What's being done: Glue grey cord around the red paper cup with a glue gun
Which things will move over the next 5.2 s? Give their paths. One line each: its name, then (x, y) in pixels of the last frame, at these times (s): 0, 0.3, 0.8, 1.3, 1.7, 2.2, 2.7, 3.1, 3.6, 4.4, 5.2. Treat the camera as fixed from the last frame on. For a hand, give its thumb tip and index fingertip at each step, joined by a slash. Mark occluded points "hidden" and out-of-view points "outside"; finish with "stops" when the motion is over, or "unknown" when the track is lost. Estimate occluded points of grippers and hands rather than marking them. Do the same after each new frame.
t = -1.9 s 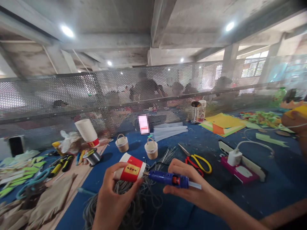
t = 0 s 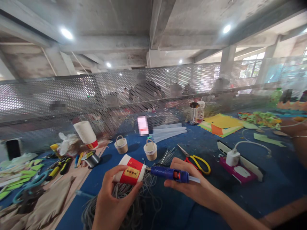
red and white paper cup: (131, 171) (131, 171) (131, 171) (136, 171) (141, 173) (144, 176) (144, 177) (144, 177) (143, 177) (144, 177) (147, 178)
blue hot glue gun: (169, 173) (169, 172) (180, 157) (169, 169) (174, 171) (174, 169) (173, 166) (172, 166) (173, 166) (173, 163) (174, 163)
grey cord: (124, 195) (124, 195) (124, 195) (124, 195) (96, 214) (98, 213) (98, 213) (99, 212) (99, 210) (100, 210) (102, 208)
left hand: (138, 179)/(125, 168) (139, 180)/(125, 168) (140, 179)/(125, 167) (145, 178)/(130, 167) (149, 182)/(136, 169) (152, 186)/(139, 171) (152, 186)/(139, 172) (152, 187)/(139, 173) (152, 187)/(138, 172) (151, 187)/(138, 172) (148, 183)/(141, 165)
right hand: (166, 185)/(172, 186) (166, 183)/(171, 184) (165, 169)/(171, 170) (153, 189)/(163, 185) (161, 176)/(165, 177) (162, 175)/(165, 171) (161, 175)/(165, 171) (162, 172)/(166, 172) (162, 172)/(164, 169) (160, 171)/(165, 171) (161, 170)/(165, 171)

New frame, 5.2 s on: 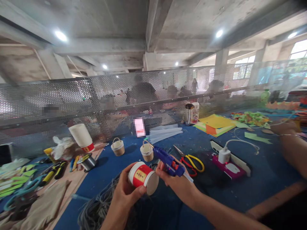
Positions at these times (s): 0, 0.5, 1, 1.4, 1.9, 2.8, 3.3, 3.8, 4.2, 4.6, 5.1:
red and white paper cup: (142, 178) (145, 181) (143, 184) (144, 183) (146, 182) (144, 185) (143, 184) (127, 174) (131, 177) (119, 173) (118, 173)
blue hot glue gun: (168, 162) (167, 164) (164, 168) (165, 166) (164, 168) (163, 167) (163, 170) (164, 177) (163, 173) (160, 185) (159, 185)
grey cord: (98, 206) (96, 205) (97, 207) (98, 206) (96, 207) (97, 206) (97, 208) (122, 206) stops
left hand: (143, 182)/(137, 165) (139, 175)/(146, 172) (146, 184)/(144, 178) (148, 192)/(143, 179) (140, 173)/(147, 173) (147, 191)/(145, 178) (149, 190)/(142, 178) (139, 180)/(124, 169) (143, 185)/(125, 175) (134, 175)/(115, 169) (132, 173)/(113, 169)
right hand: (156, 169)/(160, 171) (155, 174)/(161, 171) (152, 181)/(157, 176) (153, 178)/(158, 175) (153, 180)/(159, 176) (151, 181)/(158, 177) (152, 182)/(157, 177) (156, 192)/(161, 186) (153, 186)/(156, 178) (155, 201)/(161, 196) (154, 200)/(166, 195)

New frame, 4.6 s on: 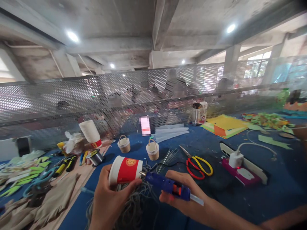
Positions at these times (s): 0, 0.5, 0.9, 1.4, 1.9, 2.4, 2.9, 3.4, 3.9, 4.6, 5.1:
red and white paper cup: (126, 171) (125, 171) (125, 171) (125, 171) (127, 172) (127, 171) (127, 171) (127, 172) (127, 172) (128, 172) (133, 173)
blue hot glue gun: (167, 186) (166, 186) (166, 186) (166, 185) (167, 182) (167, 182) (167, 183) (167, 181) (168, 179) (169, 176) (172, 169)
left hand: (140, 174)/(122, 167) (139, 172)/(120, 167) (139, 173)/(120, 167) (139, 173)/(121, 167) (140, 175)/(122, 169) (140, 175)/(122, 168) (139, 176)/(122, 167) (140, 175)/(122, 167) (140, 177)/(122, 168) (141, 178)/(122, 169) (146, 179)/(128, 169)
right hand: (162, 202)/(168, 198) (161, 201)/(173, 197) (165, 202)/(166, 186) (164, 197)/(166, 189) (162, 193)/(173, 193) (162, 196)/(173, 194) (161, 196)/(173, 195) (164, 193)/(168, 190) (163, 190)/(172, 190) (163, 187)/(167, 183) (156, 189)/(163, 180)

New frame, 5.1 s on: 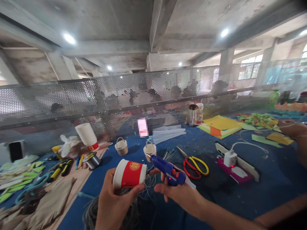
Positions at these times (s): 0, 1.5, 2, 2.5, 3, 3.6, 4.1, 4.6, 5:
red and white paper cup: (130, 174) (144, 181) (145, 181) (145, 182) (145, 182) (144, 182) (143, 181) (142, 180) (145, 179)
blue hot glue gun: (168, 170) (172, 165) (171, 165) (170, 165) (171, 163) (171, 163) (168, 165) (168, 168) (170, 168)
grey cord: (133, 208) (103, 207) (103, 206) stops
left hand: (143, 180)/(125, 171) (156, 190)/(142, 176) (156, 190)/(141, 174) (155, 188)/(142, 173) (156, 191)/(142, 175) (155, 189)/(141, 175) (153, 189)/(140, 174) (150, 187)/(139, 172) (153, 188)/(142, 170)
right hand: (153, 189)/(160, 180) (161, 172)/(165, 171) (161, 172)/(165, 172) (160, 173)/(164, 171) (161, 174)/(164, 174) (159, 172)/(162, 171) (160, 174)/(160, 175) (159, 174)/(162, 173) (163, 174)/(163, 173)

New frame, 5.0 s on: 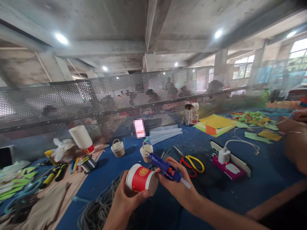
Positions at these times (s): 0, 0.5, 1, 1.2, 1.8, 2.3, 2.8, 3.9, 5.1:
red and white paper cup: (141, 180) (142, 180) (140, 182) (140, 182) (143, 181) (143, 180) (142, 186) (135, 181) (122, 175)
blue hot glue gun: (166, 168) (159, 183) (158, 185) (157, 185) (160, 178) (161, 175) (160, 180) (160, 175) (156, 186)
grey cord: (98, 207) (98, 207) (97, 208) (96, 208) (97, 210) (96, 210) (95, 208) (93, 212) (122, 209)
left hand: (149, 188)/(139, 171) (150, 187)/(142, 177) (148, 188)/(143, 178) (148, 191)/(142, 178) (150, 196)/(140, 174) (151, 193)/(139, 172) (140, 175)/(145, 176) (140, 180)/(140, 177) (127, 174)/(127, 173)
right hand: (159, 173)/(158, 173) (160, 182)/(158, 184) (158, 186)/(157, 185) (159, 185)/(157, 185) (162, 180)/(160, 181) (164, 181)/(159, 175) (160, 180)/(158, 183) (155, 182)/(156, 179) (153, 197)/(162, 195)

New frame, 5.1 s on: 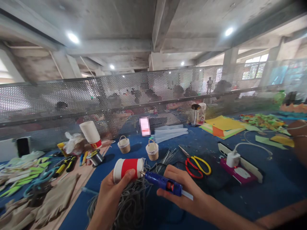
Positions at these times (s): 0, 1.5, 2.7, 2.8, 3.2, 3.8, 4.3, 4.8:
red and white paper cup: (129, 170) (130, 170) (131, 171) (131, 170) (132, 170) (146, 179) (147, 181) (147, 181)
blue hot glue gun: (164, 183) (165, 178) (166, 176) (166, 176) (168, 175) (171, 171) (169, 176) (169, 174)
grey cord: (128, 203) (128, 203) (128, 203) (128, 203) (128, 203) (105, 200) stops
left hand: (135, 170)/(133, 169) (138, 172)/(133, 172) (139, 173)/(135, 174) (139, 173)/(135, 173) (140, 173)/(136, 172) (150, 177)/(151, 174) (151, 176)/(152, 175) (154, 179)/(153, 177)
right hand: (160, 195)/(169, 193) (161, 188)/(170, 190) (160, 186)/(166, 187) (160, 185)/(165, 187) (161, 184)/(169, 186) (163, 179)/(165, 175) (167, 183)/(164, 177) (163, 181)/(166, 179)

